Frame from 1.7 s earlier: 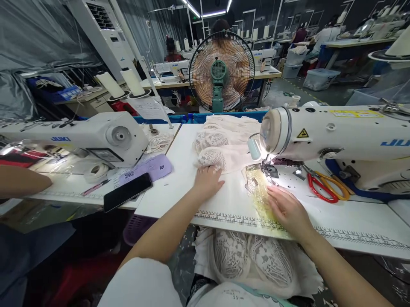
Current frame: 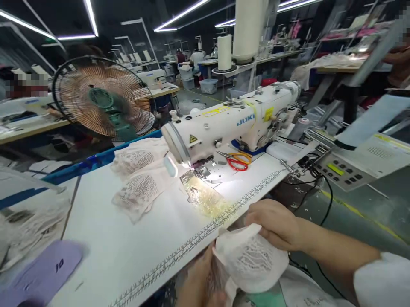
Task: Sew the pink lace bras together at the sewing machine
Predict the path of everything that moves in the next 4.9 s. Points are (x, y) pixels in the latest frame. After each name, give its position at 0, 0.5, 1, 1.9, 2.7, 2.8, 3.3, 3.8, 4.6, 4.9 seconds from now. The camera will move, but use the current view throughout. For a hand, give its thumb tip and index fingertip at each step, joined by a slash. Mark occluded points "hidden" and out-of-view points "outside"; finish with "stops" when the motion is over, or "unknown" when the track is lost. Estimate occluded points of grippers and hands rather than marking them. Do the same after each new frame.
pink lace bra: (247, 260) (194, 245) (165, 229) (170, 226) (168, 223) (167, 222) (165, 223) (167, 225) (173, 221) (171, 220)
left hand: (211, 287)/(210, 254) (128, 237)/(146, 217) (142, 217)/(145, 207) (204, 192)/(196, 185) (201, 189)/(196, 183) (199, 188)/(194, 182) (200, 209)/(204, 195) (196, 202)/(202, 195) (190, 194)/(196, 188) (183, 191)/(189, 186)
right hand: (260, 232)/(244, 233) (225, 224)/(216, 218) (197, 191)/(195, 197) (216, 218)/(210, 211) (211, 216)/(206, 207) (209, 214)/(204, 206) (210, 208)/(203, 203) (213, 201)/(208, 199) (212, 201)/(209, 201) (208, 224)/(202, 222)

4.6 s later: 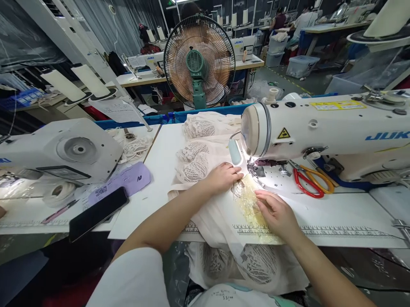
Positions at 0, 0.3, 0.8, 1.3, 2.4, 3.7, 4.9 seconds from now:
pink lace bra: (210, 192) (209, 190) (196, 184) (213, 207) (208, 179) (208, 176) (205, 170)
left hand: (236, 179)/(243, 177) (230, 173)/(236, 170) (184, 186)/(188, 182) (197, 178)/(190, 185) (247, 193)/(249, 183) (253, 187)/(247, 176) (245, 178)/(245, 178)
right hand: (258, 201)/(254, 198) (247, 221)/(240, 215) (224, 236)/(227, 237) (286, 208)/(286, 214) (236, 207)/(236, 207) (253, 207)/(249, 195) (254, 203)/(250, 194)

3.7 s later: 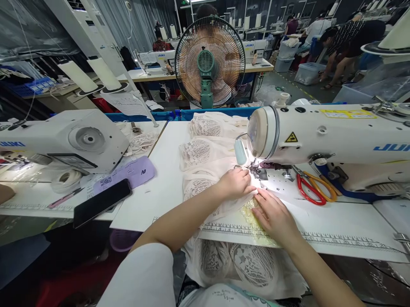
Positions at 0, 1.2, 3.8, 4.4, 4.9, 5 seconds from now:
pink lace bra: (210, 175) (208, 169) (207, 145) stops
pink lace bra: (236, 264) (236, 264) (200, 274) (205, 200) (207, 189) (208, 187)
left hand: (255, 189)/(249, 178) (247, 179)/(247, 179) (221, 249)/(215, 253) (200, 183)/(206, 179) (252, 197)/(248, 182) (255, 195)/(249, 180)

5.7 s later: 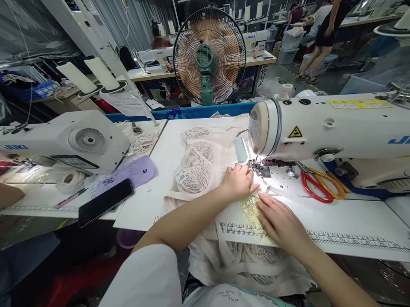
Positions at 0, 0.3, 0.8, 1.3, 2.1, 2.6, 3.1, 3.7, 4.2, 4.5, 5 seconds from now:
pink lace bra: (206, 183) (206, 182) (204, 184) (205, 181) (206, 180) (205, 178) (204, 175) (204, 183) (211, 196) (219, 222) (215, 185)
left hand: (259, 186)/(251, 172) (256, 185)/(251, 173) (253, 185)/(253, 177) (251, 179)/(251, 174) (246, 192)/(249, 187) (249, 194)/(253, 186) (246, 184)/(248, 177) (240, 179)/(240, 172) (189, 206)/(189, 199) (199, 183)/(208, 187) (212, 173)/(219, 169)
right hand: (261, 216)/(255, 204) (261, 217)/(254, 206) (260, 221)/(252, 209) (257, 220)/(250, 206) (258, 218)/(252, 205) (259, 218)/(252, 205) (259, 216)/(252, 205) (256, 221)/(248, 213) (236, 244)/(226, 246) unknown

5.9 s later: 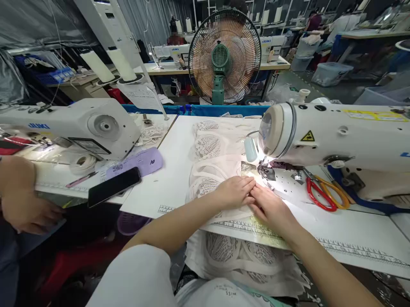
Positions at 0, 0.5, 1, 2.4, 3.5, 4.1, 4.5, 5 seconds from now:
pink lace bra: (217, 169) (218, 166) (220, 164) (219, 163) (221, 160) (221, 159) (219, 155) (220, 151)
left hand: (255, 200)/(255, 183) (257, 194)/(256, 182) (257, 194)/(259, 180) (261, 197)/(257, 179) (261, 194)/(257, 187) (259, 183)/(255, 185) (254, 171)/(251, 174) (225, 190)/(219, 177)
right hand: (252, 203)/(246, 192) (259, 216)/(255, 207) (259, 213)/(257, 199) (258, 212)/(258, 196) (261, 209)/(260, 199) (262, 210)/(260, 200) stops

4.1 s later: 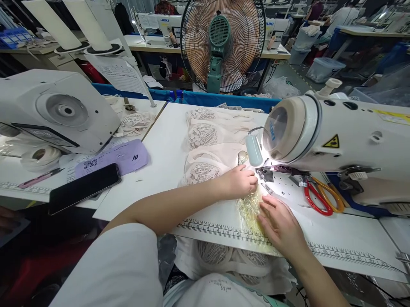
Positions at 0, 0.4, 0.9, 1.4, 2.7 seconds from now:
pink lace bra: (215, 158) (213, 152) (214, 150) (219, 140) (219, 140)
pink lace bra: (231, 258) (231, 258) (231, 258) (235, 277) (237, 277)
left hand: (257, 186)/(251, 187) (252, 173)/(248, 176) (220, 194)/(213, 178) outside/(218, 301) outside/(225, 297)
right hand: (260, 217)/(257, 206) (261, 215)/(258, 206) (260, 216)/(258, 208) (269, 298)/(262, 274) (266, 293)/(281, 306)

